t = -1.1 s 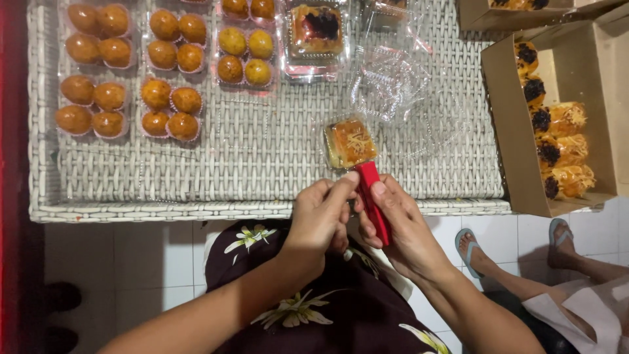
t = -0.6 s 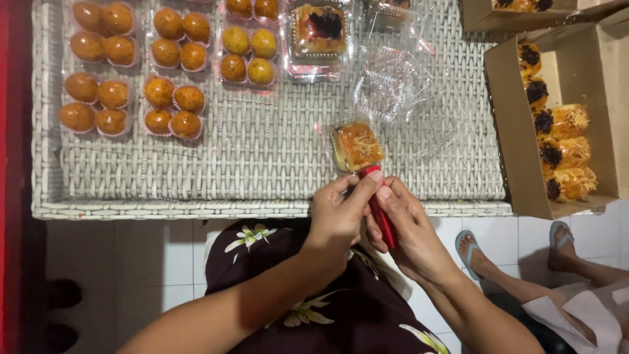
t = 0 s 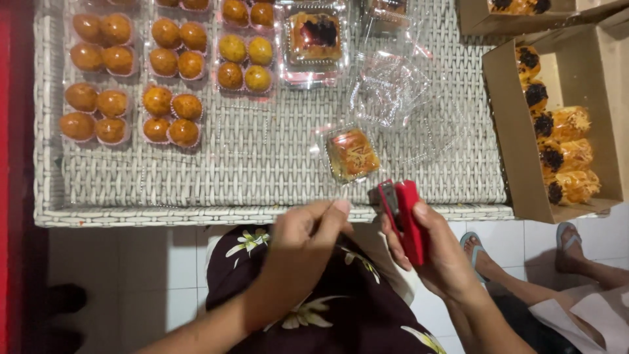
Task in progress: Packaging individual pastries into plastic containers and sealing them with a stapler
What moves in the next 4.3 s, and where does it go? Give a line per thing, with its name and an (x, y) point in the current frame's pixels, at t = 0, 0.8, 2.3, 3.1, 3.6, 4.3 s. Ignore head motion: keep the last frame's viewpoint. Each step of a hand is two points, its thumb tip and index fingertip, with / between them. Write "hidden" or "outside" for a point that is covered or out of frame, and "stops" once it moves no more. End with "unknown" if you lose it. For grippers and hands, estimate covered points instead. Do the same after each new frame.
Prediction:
red stapler: (404, 220) (427, 213) (397, 219) (404, 227) (397, 232) (455, 186)
clear plastic container with cheese-topped pastry: (352, 154) (362, 157) (387, 152) (388, 159) (382, 163) (378, 158)
left hand: (341, 196)/(353, 231) (336, 174)/(330, 172) (384, 181)/(378, 199) (413, 200)/(415, 215) (405, 198)/(408, 213) (358, 187)/(357, 193)
right hand: (414, 203)/(379, 209) (442, 203)/(402, 178) (406, 207)/(381, 204) (410, 213)/(391, 206) (403, 219)/(388, 218) (460, 191)/(452, 170)

